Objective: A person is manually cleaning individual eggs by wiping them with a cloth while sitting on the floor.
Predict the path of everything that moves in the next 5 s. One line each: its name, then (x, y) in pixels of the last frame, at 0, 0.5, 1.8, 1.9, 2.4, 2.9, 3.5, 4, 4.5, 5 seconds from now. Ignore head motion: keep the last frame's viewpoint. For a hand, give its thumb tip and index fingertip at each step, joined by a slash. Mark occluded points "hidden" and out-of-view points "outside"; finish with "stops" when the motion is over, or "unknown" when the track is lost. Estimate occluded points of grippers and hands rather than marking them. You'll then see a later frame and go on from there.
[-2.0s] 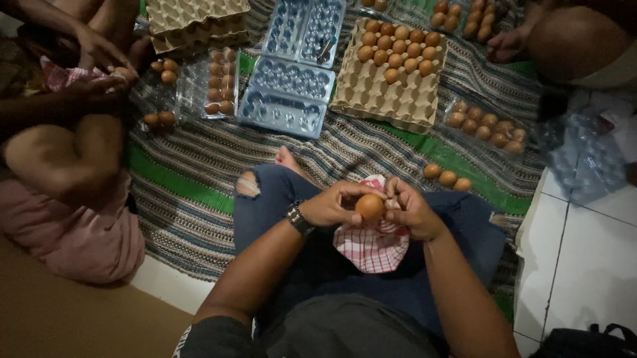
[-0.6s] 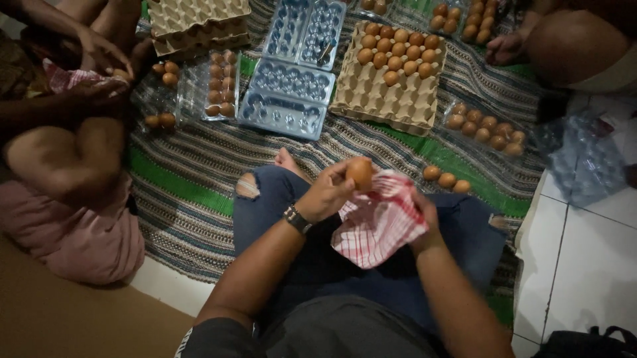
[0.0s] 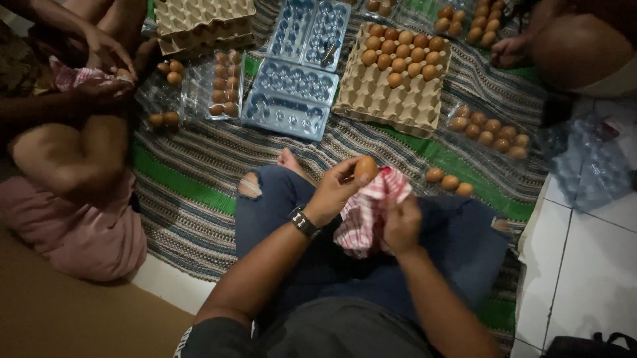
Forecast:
brown egg: (365, 169) (360, 169) (369, 177) (369, 175) (368, 174) (370, 176) (367, 174) (369, 176) (370, 181) (370, 183)
red and white checkered cloth: (370, 211) (417, 195) (372, 211) stops
left hand: (367, 177)/(368, 159) (364, 176)/(363, 155) (371, 184)/(372, 163) (372, 184)/(372, 163) (369, 180)/(371, 162) (369, 182)/(373, 165) (366, 180)/(369, 164) (364, 178)/(370, 166) (365, 179)/(374, 172) (370, 187)/(378, 178)
right hand: (390, 193)/(388, 182) (485, 198)/(490, 189) (403, 188)/(393, 176) (395, 187)/(387, 176) (379, 199)/(381, 183) (377, 207)/(368, 186) (368, 213)/(361, 190) (375, 212)/(363, 193) (382, 208)/(366, 185) (384, 201)/(369, 182)

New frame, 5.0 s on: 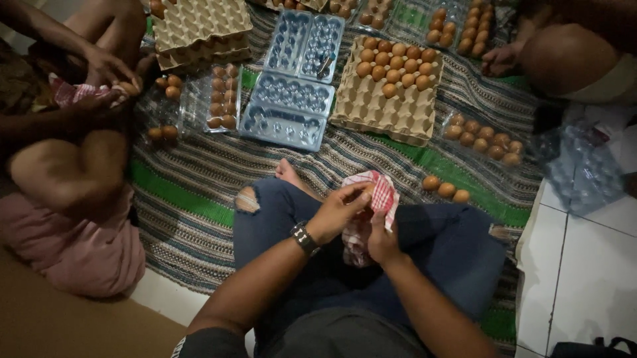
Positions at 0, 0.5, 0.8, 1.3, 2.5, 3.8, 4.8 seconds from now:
right hand: (382, 209)/(366, 190) (378, 212)/(366, 191) (366, 225)/(365, 198) (384, 211)/(368, 193) (381, 212)/(366, 191) (367, 226)/(359, 200) (387, 215)/(367, 191)

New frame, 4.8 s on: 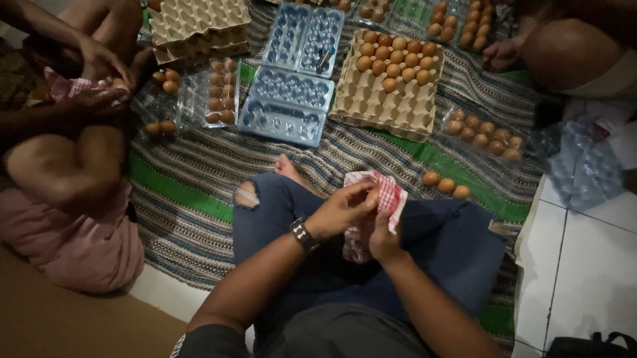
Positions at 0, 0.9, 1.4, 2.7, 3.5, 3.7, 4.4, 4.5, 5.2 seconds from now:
brown egg: (371, 198) (375, 189) (373, 194) (372, 189) (364, 186) (365, 191) (368, 193) (372, 199) (367, 189)
left hand: (372, 201)/(380, 187) (365, 191)/(378, 179) (372, 201)/(378, 183) (369, 196)/(374, 174) (365, 191)/(369, 175) (367, 197)/(374, 180) (370, 200)/(376, 183) (373, 206)/(379, 187) (366, 194)/(370, 179)
right hand: (387, 210)/(366, 187) (383, 225)/(374, 194) (391, 212)/(363, 193) (381, 218)/(368, 189) (379, 216)/(366, 190) (373, 221)/(366, 192) (375, 214)/(360, 193) (387, 210)/(365, 187) (374, 214)/(363, 190)

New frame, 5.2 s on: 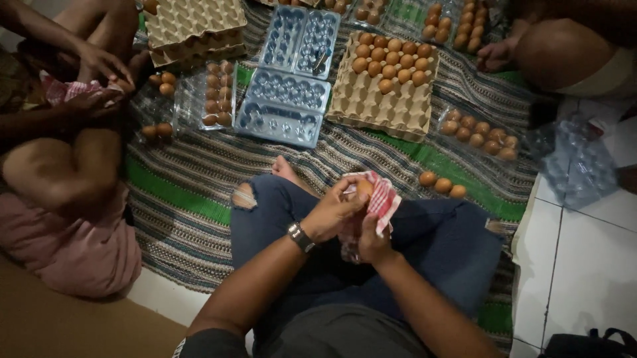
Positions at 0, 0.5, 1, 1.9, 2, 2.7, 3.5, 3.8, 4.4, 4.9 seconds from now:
left hand: (363, 195)/(367, 180) (362, 192)/(363, 177) (356, 185)/(364, 174) (365, 197)/(371, 179) (367, 201)/(372, 181) (366, 199)/(369, 176) (355, 185)/(357, 171) (364, 196)/(369, 175) (364, 196)/(372, 177) (360, 190)/(366, 173)
right hand: (372, 215)/(360, 191) (370, 220)/(359, 189) (374, 216)/(364, 191) (378, 221)/(366, 191) (382, 216)/(361, 191) (381, 211)/(363, 188) (361, 227)/(356, 201) (369, 217)/(363, 189) (369, 221)/(359, 195) (366, 226)/(358, 198)

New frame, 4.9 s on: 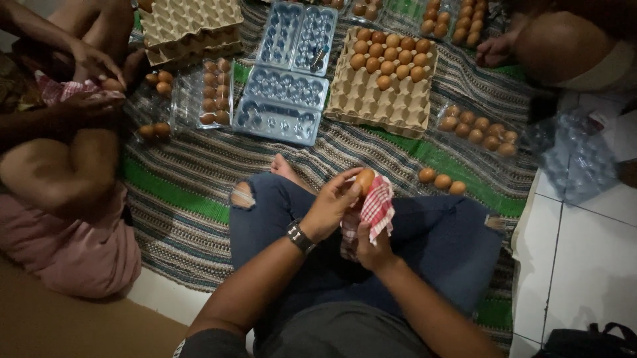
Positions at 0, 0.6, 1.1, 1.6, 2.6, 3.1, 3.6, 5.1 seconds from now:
right hand: (365, 223)/(357, 195) (362, 220)/(356, 197) (369, 217)/(357, 194) (374, 211)/(360, 191) (359, 224)/(355, 199) (359, 222)/(355, 199) (370, 213)/(358, 191) (363, 218)/(356, 193)

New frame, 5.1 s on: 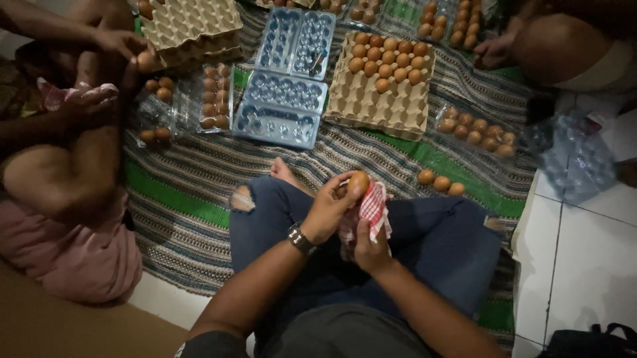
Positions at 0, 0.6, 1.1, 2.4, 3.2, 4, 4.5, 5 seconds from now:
left hand: (357, 188)/(360, 173) (359, 189)/(360, 173) (363, 195)/(367, 179) (357, 189)/(359, 174) (367, 202)/(371, 182) (360, 193)/(362, 176) (354, 185)/(361, 172) (359, 192)/(367, 175)
right hand: (363, 220)/(355, 195) (365, 219)/(356, 198) (372, 215)/(359, 195) (363, 221)/(355, 199) (377, 212)/(366, 189) (364, 223)/(357, 200) (354, 223)/(350, 204) (367, 219)/(352, 202)

